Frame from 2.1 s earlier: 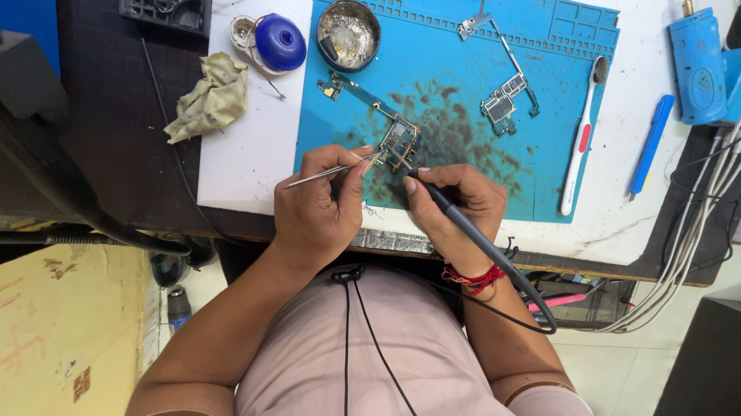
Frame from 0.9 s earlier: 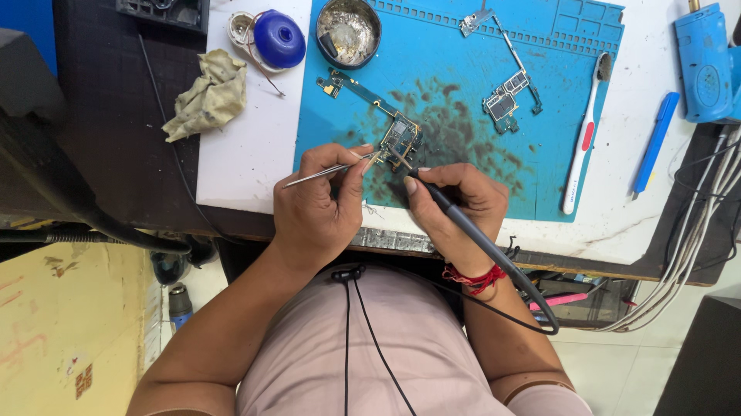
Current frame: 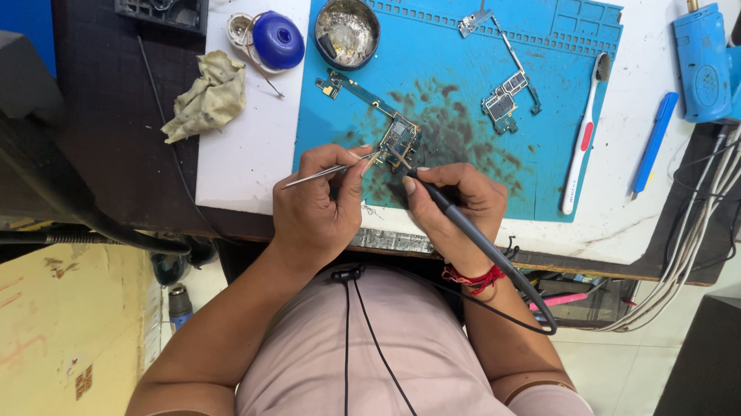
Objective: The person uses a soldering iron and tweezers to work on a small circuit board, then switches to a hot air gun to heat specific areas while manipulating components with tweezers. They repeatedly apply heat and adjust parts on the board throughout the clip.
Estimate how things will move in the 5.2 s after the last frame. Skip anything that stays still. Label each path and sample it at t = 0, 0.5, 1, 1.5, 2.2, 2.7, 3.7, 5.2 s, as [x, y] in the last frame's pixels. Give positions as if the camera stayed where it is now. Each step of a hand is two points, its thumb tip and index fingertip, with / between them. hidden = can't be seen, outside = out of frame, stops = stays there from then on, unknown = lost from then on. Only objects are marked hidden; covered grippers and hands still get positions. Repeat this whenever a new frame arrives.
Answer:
black soldering iron: [459, 218] [457, 217] [457, 218] [458, 218] [460, 220] [461, 220] [466, 222] [405, 207]
metal tweezers: [331, 170] [331, 170] [332, 171] [331, 171] [332, 171] [332, 172] [332, 173] [281, 178]
green circuit board with long arm and gold edges: [397, 132] [397, 132] [397, 132] [397, 132] [397, 132] [397, 132] [397, 132] [370, 110]
left hand: [366, 162]/[347, 158] [367, 162]/[347, 156] [368, 163]/[347, 158] [367, 164]/[346, 158] [368, 164]/[347, 158] [369, 163]/[348, 157] [367, 164]/[347, 159] [325, 168]/[293, 160]
right hand: [410, 181]/[423, 176] [410, 181]/[423, 174] [410, 182]/[422, 175] [411, 182]/[424, 175] [412, 181]/[424, 175] [414, 181]/[425, 177] [422, 180]/[431, 168] [393, 181]/[379, 142]

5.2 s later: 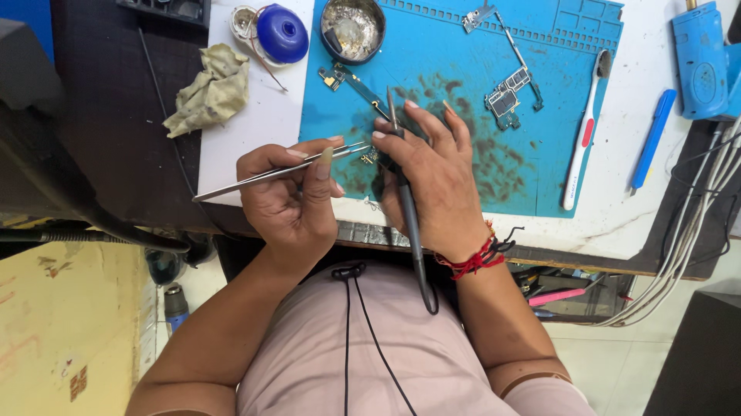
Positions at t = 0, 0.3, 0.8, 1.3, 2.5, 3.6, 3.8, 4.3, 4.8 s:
black soldering iron: [408, 202] [411, 199] [455, 221] [443, 233] stops
metal tweezers: [284, 172] [284, 172] [312, 169] [321, 172] stops
green circuit board with long arm and gold edges: [373, 104] [389, 142] [396, 148] stops
left hand: [328, 163]/[295, 154] [330, 164]/[297, 156] [356, 164]/[337, 155] [359, 162]/[341, 156] stops
right hand: [395, 176]/[382, 137] [381, 179]/[385, 138] [429, 183]/[439, 152] [405, 191]/[420, 188] stops

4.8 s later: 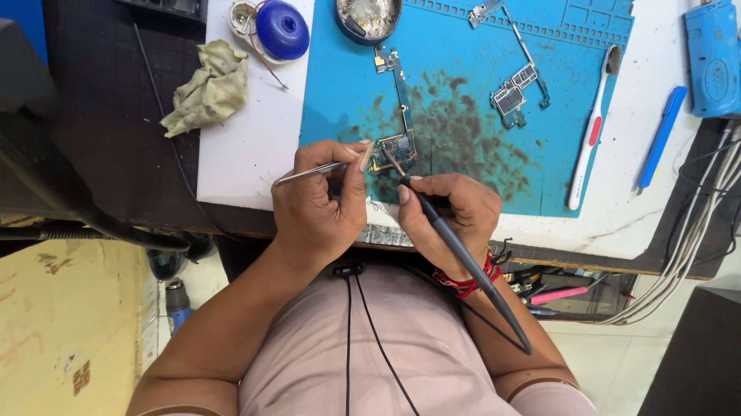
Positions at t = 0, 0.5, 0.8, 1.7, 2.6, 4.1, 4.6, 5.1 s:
black soldering iron: [445, 230] [444, 229] [445, 231] [445, 229] [442, 227] [442, 227] [442, 227] [436, 191]
metal tweezers: [324, 169] [324, 167] [324, 169] [324, 169] [325, 169] [326, 170] [326, 169] [300, 165]
left hand: [363, 157]/[345, 152] [364, 157]/[347, 151] [363, 158]/[346, 151] [364, 157]/[345, 151] [364, 158]/[345, 152] [364, 158]/[345, 152] [364, 159]/[345, 153] [345, 158]/[319, 149]
right hand: [405, 187]/[418, 183] [407, 185]/[420, 183] [407, 187]/[421, 184] [407, 186]/[420, 182] [406, 184]/[419, 181] [407, 184]/[420, 180] [406, 184]/[419, 180] [376, 173]/[438, 119]

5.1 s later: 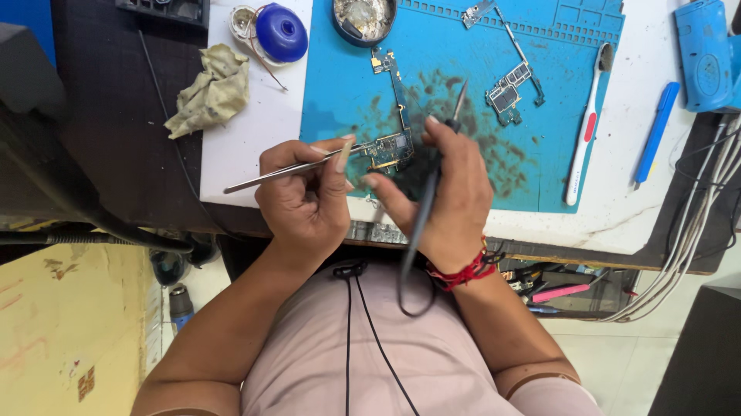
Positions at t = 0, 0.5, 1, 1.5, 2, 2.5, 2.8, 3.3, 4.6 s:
black soldering iron: [431, 191] [423, 191] [442, 196] [451, 222] [451, 221] [452, 222] [452, 221] [451, 220] [471, 226]
metal tweezers: [296, 168] [292, 167] [312, 163] [325, 164] stops
left hand: [340, 160]/[315, 151] [335, 160]/[304, 151] [351, 157]/[329, 146] [366, 155]/[348, 151] stops
right hand: [371, 174]/[431, 120] [390, 172]/[411, 124] [412, 165]/[447, 126] [408, 179]/[423, 179] [408, 179]/[423, 178] [409, 179]/[424, 177] [409, 178]/[422, 178] [408, 178]/[423, 177] [437, 185]/[448, 182]

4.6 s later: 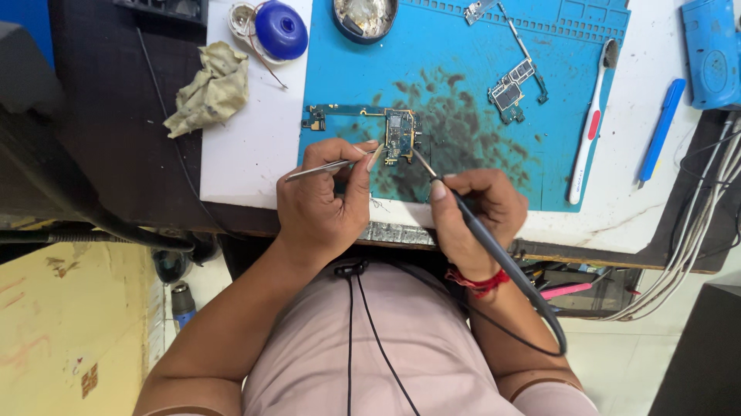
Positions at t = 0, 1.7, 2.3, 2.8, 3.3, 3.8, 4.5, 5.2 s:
metal tweezers: [332, 165] [286, 286] [555, 234] [472, 258] [383, 250] [324, 264] [456, 152] [521, 163]
green circuit board with long arm and gold edges: [396, 126] [396, 126] [396, 126] [396, 126] [396, 126] [396, 126] [415, 142] [410, 139]
black hot air gun with yellow collar: [23, 139] [23, 139] [23, 139] outside [398, 264] [334, 302] [420, 331] [337, 85]
left hand: [371, 155]/[354, 152] [336, 285]/[330, 265] [41, 279]/[70, 254] [55, 145]/[22, 132] [307, 307]/[285, 267] [275, 332]/[240, 232] [263, 182]/[242, 190] outside/[319, 33]
right hand: [442, 185]/[454, 182] [229, 11]/[250, 10] [543, 212]/[520, 205] [448, 233]/[448, 223] [358, 242]/[345, 242] [321, 275]/[302, 278] [399, 179]/[435, 140] [484, 153]/[497, 134]

